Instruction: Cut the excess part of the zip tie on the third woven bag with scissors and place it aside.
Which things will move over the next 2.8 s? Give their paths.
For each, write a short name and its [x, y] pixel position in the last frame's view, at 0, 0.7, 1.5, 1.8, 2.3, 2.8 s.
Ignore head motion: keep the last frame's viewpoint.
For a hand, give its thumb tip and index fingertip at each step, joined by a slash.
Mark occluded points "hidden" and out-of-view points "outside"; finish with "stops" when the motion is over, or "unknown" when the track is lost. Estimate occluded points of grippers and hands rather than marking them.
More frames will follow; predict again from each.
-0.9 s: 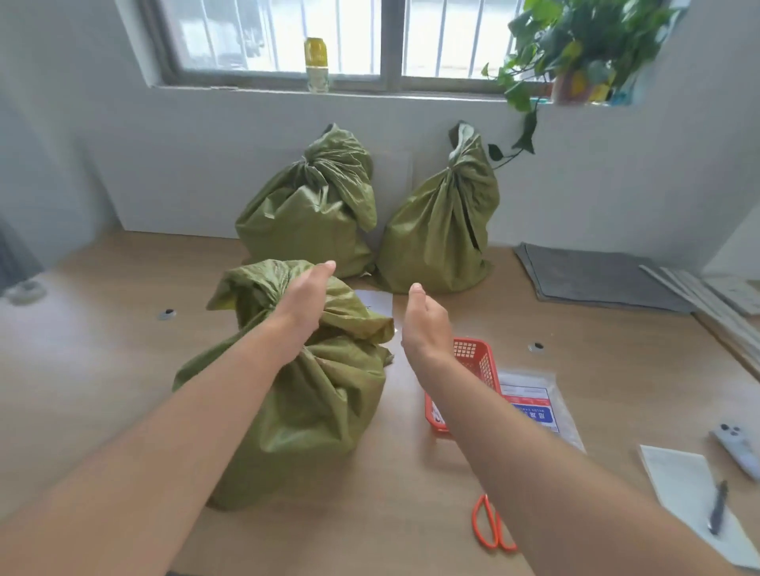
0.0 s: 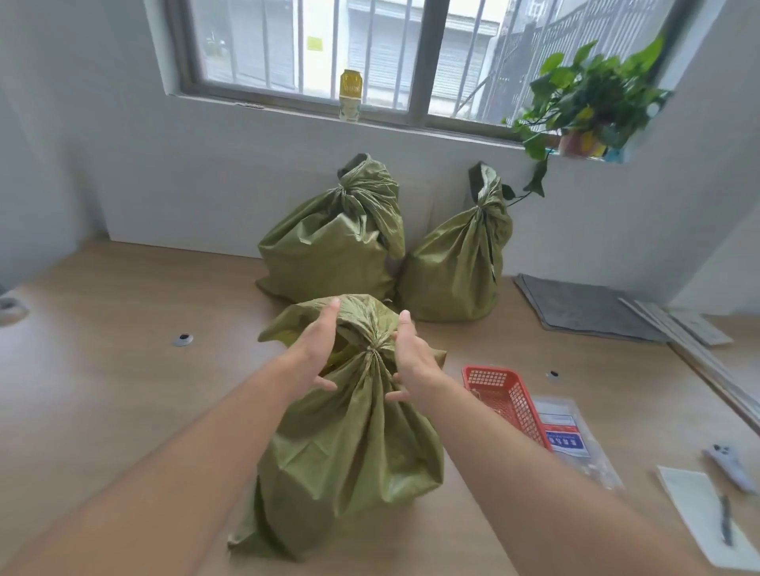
tied green woven bag: [350, 428] [342, 402] [153, 289] [120, 241] [161, 199] [231, 216]
left hand: [336, 298]/[334, 318] [326, 259]/[341, 308] [168, 144]/[197, 197] [131, 124]/[159, 166] [148, 119]/[163, 135] [218, 158]/[231, 181]
right hand: [408, 309]/[399, 335] [379, 269]/[370, 306] [227, 167]/[231, 204] [179, 139]/[183, 174] [177, 125]/[180, 147] [223, 160]/[224, 174]

